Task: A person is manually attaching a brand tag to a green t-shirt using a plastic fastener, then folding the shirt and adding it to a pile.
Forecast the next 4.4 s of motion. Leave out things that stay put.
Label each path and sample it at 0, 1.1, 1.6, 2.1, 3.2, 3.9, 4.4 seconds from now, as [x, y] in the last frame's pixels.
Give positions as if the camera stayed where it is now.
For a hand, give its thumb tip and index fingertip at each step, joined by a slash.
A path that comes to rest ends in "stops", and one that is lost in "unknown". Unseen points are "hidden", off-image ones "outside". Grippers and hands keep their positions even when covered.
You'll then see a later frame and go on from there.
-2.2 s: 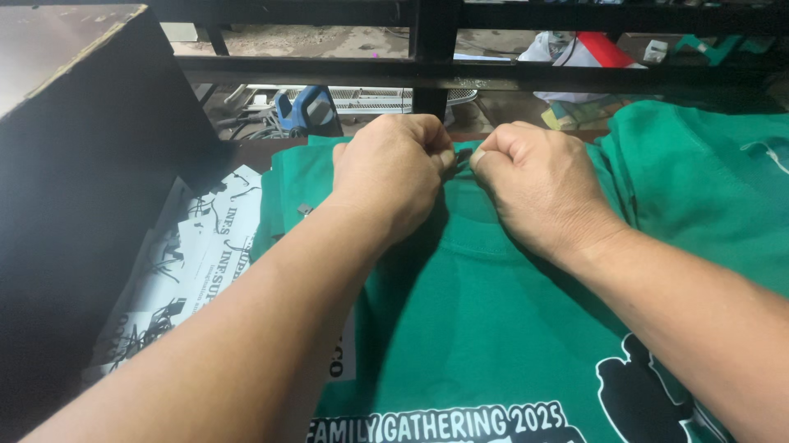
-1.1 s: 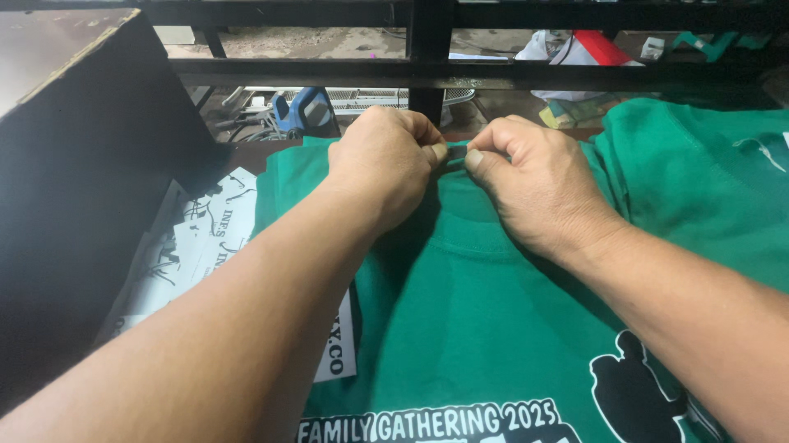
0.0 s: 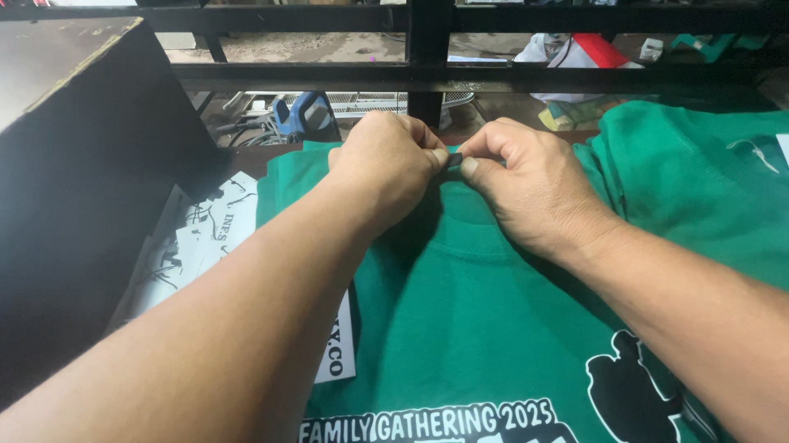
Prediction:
white brand tag with black fastener: [338, 332] [331, 318] [336, 333] [338, 339] [334, 328] stops
left hand: [442, 148]/[442, 159] [424, 131]/[440, 144] [435, 140]/[436, 154] [446, 141]/[440, 158] [461, 162]/[440, 161] [435, 146]/[433, 160] [438, 150]/[437, 155]

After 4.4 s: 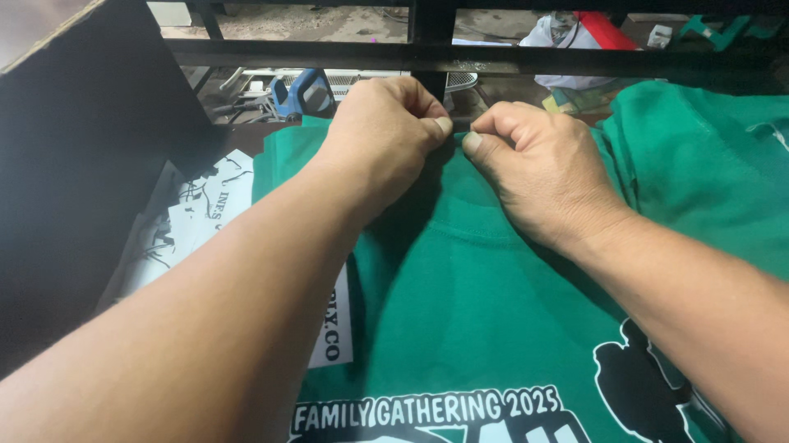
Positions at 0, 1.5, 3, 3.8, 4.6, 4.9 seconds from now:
white brand tag with black fastener: [334, 314] [320, 288] [324, 308] [327, 312] [329, 310] [322, 285]
left hand: [444, 127]/[442, 134] [445, 117]/[430, 130] [449, 128]/[441, 135] [457, 135]/[456, 140] [457, 143]/[455, 137] [461, 57]/[450, 102]

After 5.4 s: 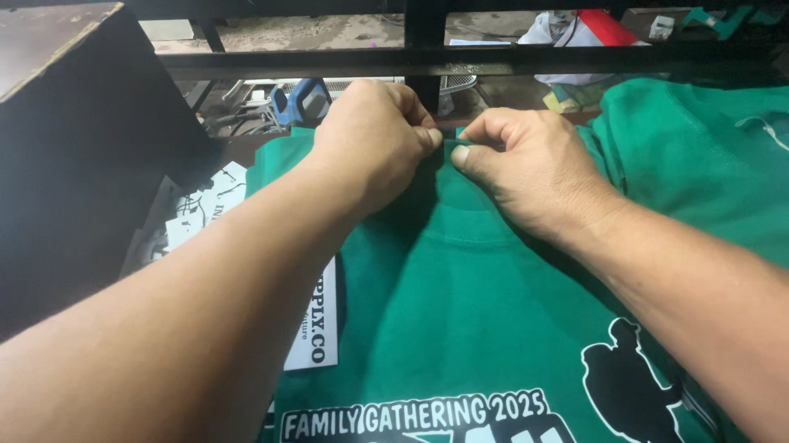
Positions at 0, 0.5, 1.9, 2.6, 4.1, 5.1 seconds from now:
white brand tag with black fastener: [317, 310] [323, 337] [304, 209] [308, 213] [307, 212] [315, 323]
left hand: [432, 139]/[427, 140] [441, 135]/[438, 141] [439, 138]/[435, 152] [438, 143]/[438, 149] [440, 131]/[436, 149] [447, 127]/[434, 137]
right hand: [460, 154]/[463, 155] [467, 140]/[461, 153] [462, 143]/[451, 118] [464, 141]/[473, 151] [469, 147]/[462, 144] [467, 143]/[465, 149]

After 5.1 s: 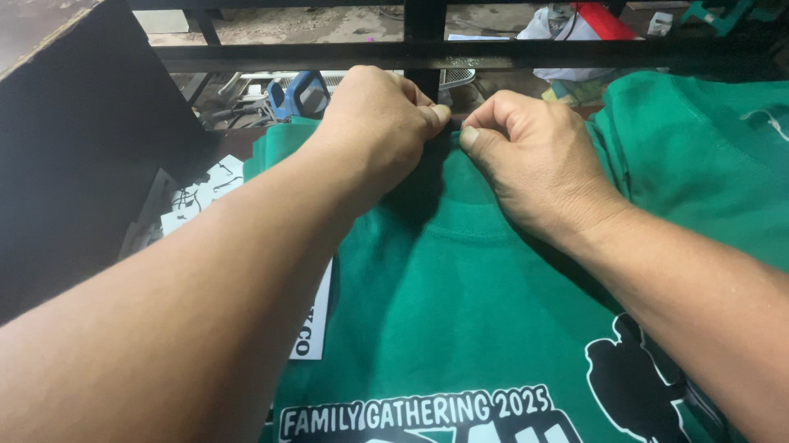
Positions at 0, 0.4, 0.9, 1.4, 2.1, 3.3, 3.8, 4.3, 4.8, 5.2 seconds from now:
white brand tag with black fastener: [314, 317] [311, 307] [307, 293] [302, 278] [299, 343] [303, 307] hidden hidden hidden hidden
left hand: [449, 118]/[435, 129] [453, 124]/[440, 132] [444, 95]/[441, 115] [430, 135]/[426, 134] [428, 115]/[428, 126] [426, 124]/[425, 138] [440, 116]/[433, 141] [448, 120]/[452, 133] [443, 129]/[443, 140] [449, 123]/[447, 138]

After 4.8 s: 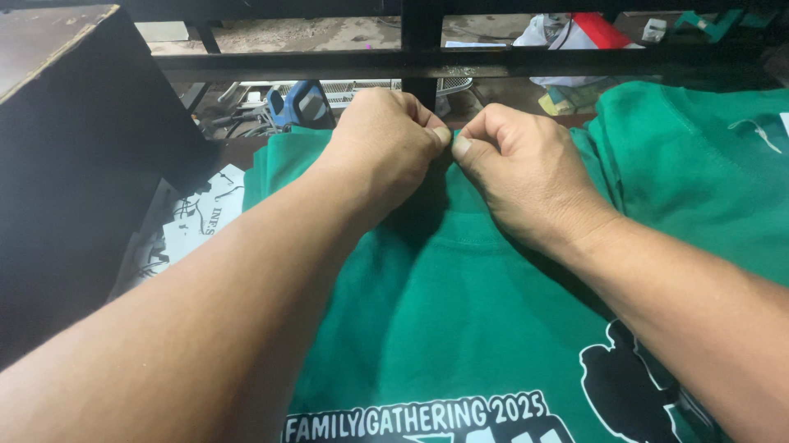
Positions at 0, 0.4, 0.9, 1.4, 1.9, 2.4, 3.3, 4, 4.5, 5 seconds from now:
left hand: [439, 140]/[439, 151] [445, 134]/[444, 149] [439, 130]/[442, 143] [431, 137]/[434, 152] [423, 114]/[433, 129] [439, 147]/[424, 150] [443, 140]/[438, 149] [432, 141]/[438, 151] [430, 134]/[432, 144] [441, 131]/[432, 146]
right hand: [462, 144]/[466, 158] [458, 147]/[461, 154] [459, 151]/[458, 155] [458, 153]/[456, 156] [462, 148]/[462, 155] [461, 149]/[461, 152] [458, 147]/[461, 155] [466, 144]/[459, 146] [456, 145]/[466, 150] [467, 143]/[467, 130]

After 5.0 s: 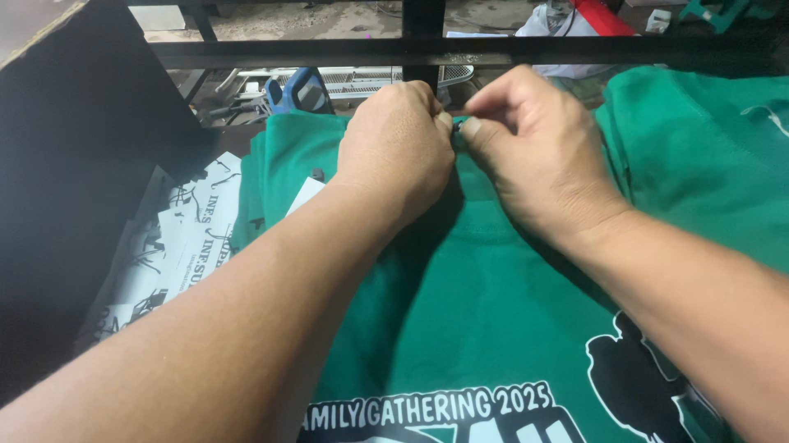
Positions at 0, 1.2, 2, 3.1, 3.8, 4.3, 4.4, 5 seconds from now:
right hand: [472, 126]/[472, 113] [465, 129]/[469, 139] [473, 132]/[467, 135] stops

